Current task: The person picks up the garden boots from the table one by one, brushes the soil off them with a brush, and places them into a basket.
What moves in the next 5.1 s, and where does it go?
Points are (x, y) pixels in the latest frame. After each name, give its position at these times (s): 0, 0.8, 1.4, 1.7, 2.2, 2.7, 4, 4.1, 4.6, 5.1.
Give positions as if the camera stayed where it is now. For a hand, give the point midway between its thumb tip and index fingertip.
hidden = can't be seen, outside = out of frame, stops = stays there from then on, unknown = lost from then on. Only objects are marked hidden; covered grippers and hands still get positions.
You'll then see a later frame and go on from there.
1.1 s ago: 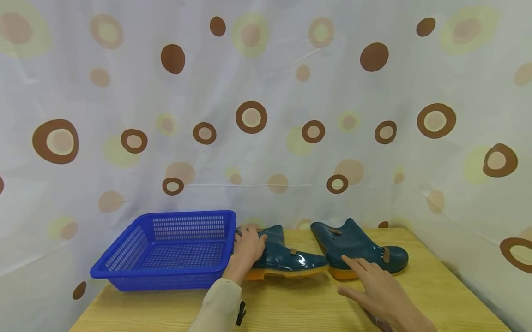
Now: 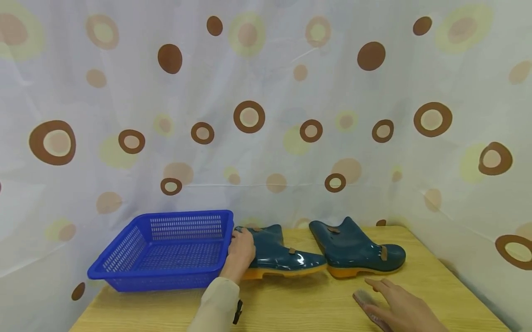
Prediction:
left hand: (254, 234) (251, 233) (255, 229) (256, 229) (250, 233) (249, 234) (249, 250) stops
right hand: (365, 290) (370, 295) (376, 300) (378, 302) (380, 304) (384, 305) (389, 312) (388, 312) (386, 315) (389, 321)

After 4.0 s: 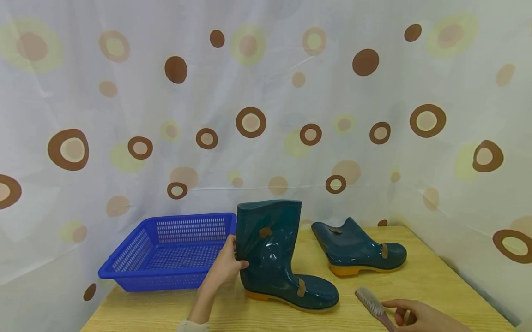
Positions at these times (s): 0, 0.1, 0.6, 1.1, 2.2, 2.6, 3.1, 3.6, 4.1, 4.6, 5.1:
pink handled scrub brush: (377, 311) (377, 311) (377, 311) (376, 311) (375, 316) (378, 312) (378, 303) (378, 291) (377, 289) (376, 288) (372, 286)
right hand: (390, 308) (389, 308) (388, 311) (391, 317) (390, 320) (393, 320) (387, 308) (386, 293) (385, 291) stops

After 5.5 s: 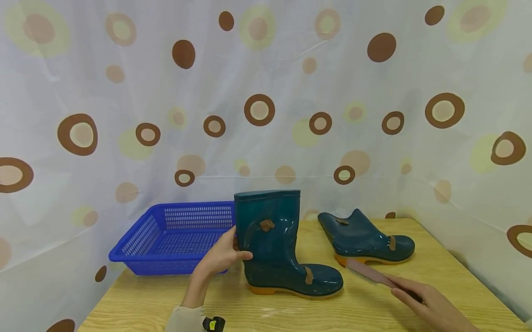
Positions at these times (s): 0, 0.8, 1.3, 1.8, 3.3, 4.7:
pink handled scrub brush: (378, 277) (367, 262) (358, 254) (346, 244) (306, 228) (299, 229)
right hand: (389, 278) (377, 263) (367, 254) (355, 245) (320, 229) (313, 229)

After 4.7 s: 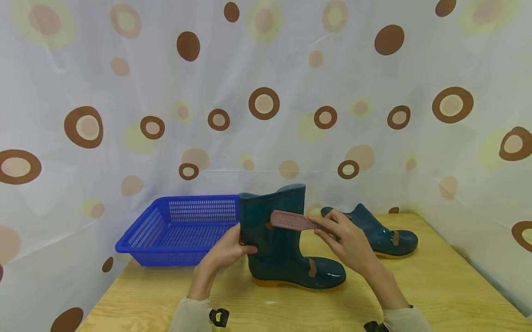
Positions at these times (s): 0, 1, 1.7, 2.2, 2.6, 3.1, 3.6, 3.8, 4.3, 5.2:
pink handled scrub brush: (303, 223) (300, 227) (302, 237) (301, 223) (300, 225) (299, 229) (299, 229) (301, 228) (301, 227) (298, 224)
right hand: (317, 224) (314, 227) (315, 234) (317, 225) (314, 227) (314, 230) (315, 231) (316, 230) stops

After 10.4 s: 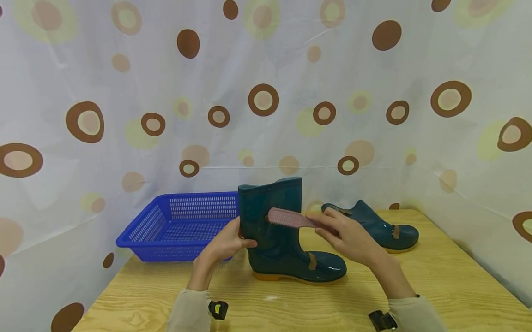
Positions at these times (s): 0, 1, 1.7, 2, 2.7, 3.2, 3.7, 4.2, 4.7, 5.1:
pink handled scrub brush: (300, 220) (301, 218) (299, 225) (302, 218) (300, 230) (302, 223) (300, 234) (298, 243) (312, 238) (320, 239)
right hand: (316, 223) (318, 220) (316, 226) (319, 221) (315, 230) (318, 225) (314, 233) (313, 241) (327, 239) (334, 240)

